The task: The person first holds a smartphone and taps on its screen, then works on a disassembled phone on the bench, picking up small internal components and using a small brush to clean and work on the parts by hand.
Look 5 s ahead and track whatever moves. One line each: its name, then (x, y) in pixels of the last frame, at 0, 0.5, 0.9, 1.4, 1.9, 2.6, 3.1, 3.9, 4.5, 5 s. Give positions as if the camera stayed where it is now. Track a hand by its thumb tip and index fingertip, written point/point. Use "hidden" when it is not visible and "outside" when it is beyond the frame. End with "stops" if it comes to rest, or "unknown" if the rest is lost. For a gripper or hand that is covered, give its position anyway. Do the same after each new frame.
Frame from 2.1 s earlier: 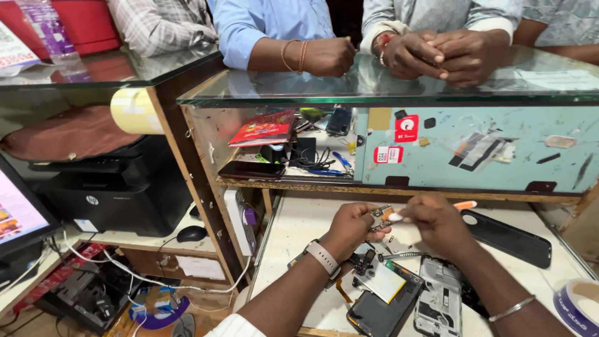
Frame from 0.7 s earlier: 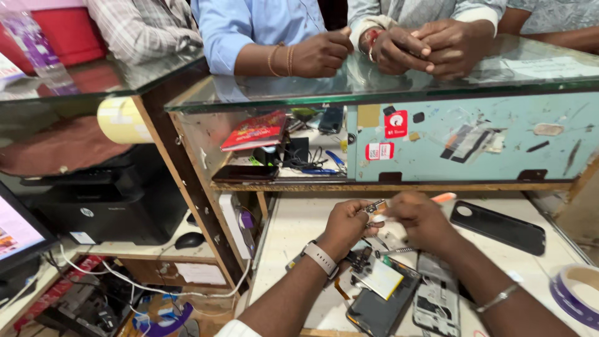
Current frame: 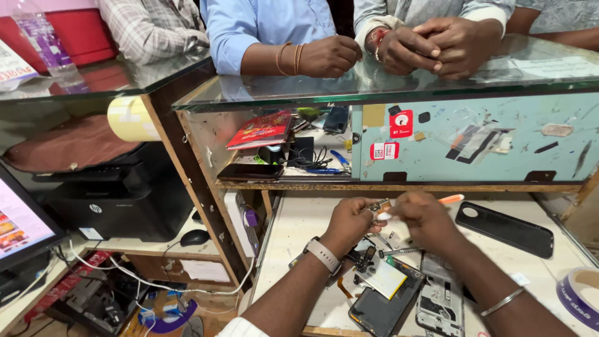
small phone circuit board with copper shield: (380, 210) (377, 214) (375, 215) (375, 213) (378, 215) (371, 217) (371, 222) (385, 207) (382, 209) (372, 211)
orange and white toothbrush: (420, 207) (422, 205) (420, 211) (424, 206) (420, 209) (423, 213) (419, 215) (456, 206) (428, 208) (421, 220)
left hand: (376, 210)/(387, 204) (375, 211)/(386, 206) (371, 212)/(381, 211) (369, 211)/(379, 208) (371, 212)/(382, 209) (379, 220)/(380, 211) (384, 222)/(388, 215) (386, 209)/(388, 197) (389, 212)/(384, 202) (369, 183)/(375, 186)
right hand: (405, 220)/(387, 214) (402, 218)/(390, 214) (402, 227)/(386, 218) (401, 223)/(387, 215) (405, 223)/(391, 216) (398, 217)/(390, 206) (387, 221)/(387, 212) (419, 202)/(420, 192) (402, 203)/(403, 192) (387, 220)/(387, 208)

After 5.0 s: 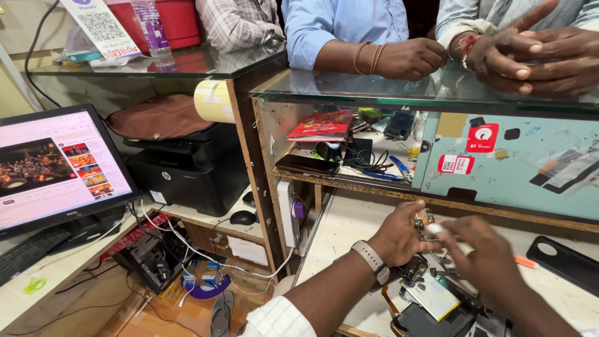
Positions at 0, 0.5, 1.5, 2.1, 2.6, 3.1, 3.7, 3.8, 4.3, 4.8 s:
small phone circuit board with copper shield: (424, 226) (420, 222) (412, 228) (413, 243) (411, 246) (410, 248) (412, 245) (412, 242) (414, 236) (424, 221)
orange and white toothbrush: (481, 246) (483, 243) (480, 225) (470, 242) (455, 250) (457, 252) (454, 255) (462, 247) (498, 230) (471, 246)
left hand: (426, 196)/(431, 201) (408, 187)/(426, 200) (420, 204)/(421, 214) (408, 195)/(434, 227) (399, 190)/(434, 229) (400, 192)/(435, 231) (399, 192)/(435, 230) (396, 191)/(433, 229) (419, 215)/(421, 216) (426, 222)/(431, 214)
right hand: (441, 238)/(442, 226) (433, 238)/(433, 228) (475, 218)/(467, 210) (429, 242)/(426, 229) (422, 243)/(421, 232) (425, 242)/(423, 234) (426, 241)/(422, 231) (428, 239)/(424, 231) (472, 219)/(473, 213) (447, 233)/(449, 222)

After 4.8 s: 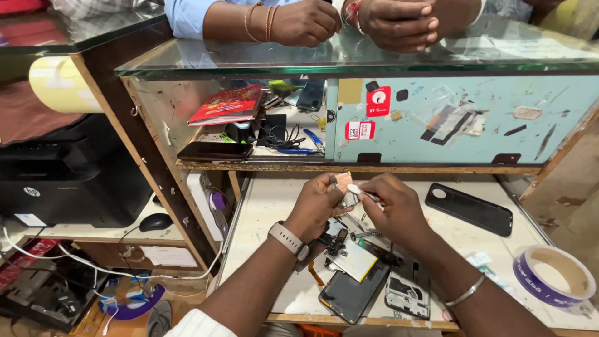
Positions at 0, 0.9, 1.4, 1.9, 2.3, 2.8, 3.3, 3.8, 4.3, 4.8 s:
small phone circuit board with copper shield: (344, 187) (348, 184) (351, 195) (347, 184) (342, 185) (340, 183) (341, 182) (343, 185) (353, 206) (351, 188)
orange and white toothbrush: (384, 203) (385, 201) (386, 201) (405, 186) (390, 202) (390, 203) (389, 202) (389, 203) (396, 183) (391, 190)
left hand: (345, 188)/(349, 180) (351, 197)/(355, 177) (355, 203)/(362, 185) (345, 194)/(344, 171) (340, 189)/(340, 168) (338, 188)/(335, 166) (338, 188)/(336, 165) (343, 192)/(342, 168) (355, 215)/(355, 180) (347, 198)/(340, 177)
right hand: (363, 195)/(364, 185) (358, 193)/(359, 187) (360, 190)/(359, 182) (382, 179)/(384, 171) (358, 201)/(358, 195) (359, 199)/(359, 191) (358, 199)/(357, 191) (360, 197)/(361, 191) (368, 189)/(373, 180) (367, 193)/(370, 183)

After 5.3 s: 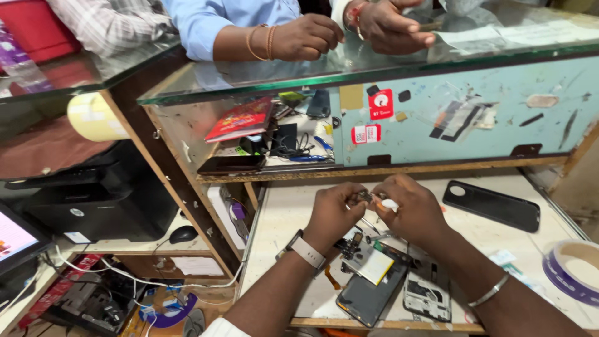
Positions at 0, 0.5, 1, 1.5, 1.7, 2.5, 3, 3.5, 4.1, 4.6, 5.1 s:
small phone circuit board with copper shield: (362, 197) (363, 199) (374, 199) (375, 199) (375, 199) (375, 199) (366, 194) (376, 198) stops
orange and white toothbrush: (410, 206) (407, 211) (409, 211) (397, 204) (401, 204) (403, 200) (401, 201) (415, 208) (418, 203) (406, 199) (410, 195)
left hand: (365, 203)/(364, 191) (369, 204)/(364, 195) (368, 210)/(374, 191) (372, 215)/(375, 169) (374, 213)/(377, 167) (369, 204)/(346, 158) (363, 197)/(341, 159) (374, 206)/(360, 160) (376, 208)/(366, 162) (374, 202)/(358, 158) (376, 202)/(361, 156)
right hand: (372, 205)/(375, 193) (375, 213)/(374, 197) (379, 209)/(379, 195) (378, 204)/(384, 196) (380, 201)/(387, 196) (384, 201)/(388, 196) (381, 197)/(383, 191) (388, 211)/(384, 196) (383, 203)/(389, 194) (381, 194)/(388, 186) (385, 189)/(387, 182)

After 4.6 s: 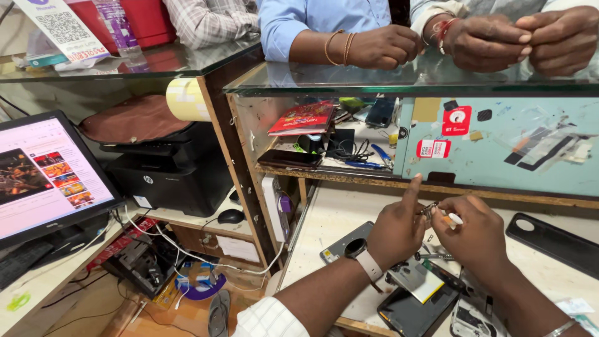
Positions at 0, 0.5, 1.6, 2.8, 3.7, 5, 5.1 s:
orange and white toothbrush: (461, 223) (466, 220) (462, 223) (462, 227) (475, 231) stops
left hand: (425, 220)/(415, 173) (427, 220)/(419, 171) (419, 212)/(410, 177) (432, 215)/(435, 197) (426, 213)/(428, 197) (429, 223)/(434, 208) (429, 223)/(435, 208)
right hand: (434, 213)/(442, 206) (438, 209)/(442, 202) (436, 209)/(441, 199) (441, 208)/(443, 202) (445, 228)/(441, 205) (442, 234)/(438, 217) (442, 233)/(438, 217)

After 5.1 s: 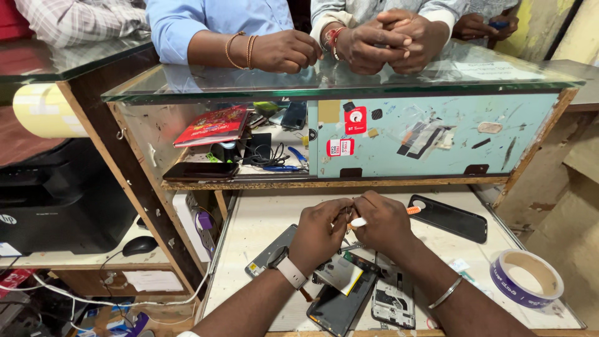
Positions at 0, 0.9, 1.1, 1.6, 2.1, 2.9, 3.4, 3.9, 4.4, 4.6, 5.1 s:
orange and white toothbrush: (385, 216) (374, 216) (370, 216) (365, 210) (368, 206) (367, 206) (366, 210) (369, 206) (372, 208) (369, 209) (371, 216)
left hand: (347, 216)/(350, 202) (339, 209)/(342, 194) (343, 213)/(347, 199) (345, 218)/(352, 204) (346, 220)/(352, 206) (346, 215)/(348, 205) (342, 214)/(342, 202) (338, 209)/(338, 195) (337, 207)/(336, 193) (337, 208)/(337, 196) (343, 215)/(344, 204)
right hand: (360, 223)/(354, 209) (353, 208)/(357, 186) (350, 211)/(356, 185) (352, 210)/(358, 181) (352, 209)/(358, 183) (352, 206)/(356, 186) (349, 211)/(352, 192) (356, 204)/(353, 199) (352, 203)/(354, 195) (351, 206)/(352, 197) (347, 212)/(352, 203)

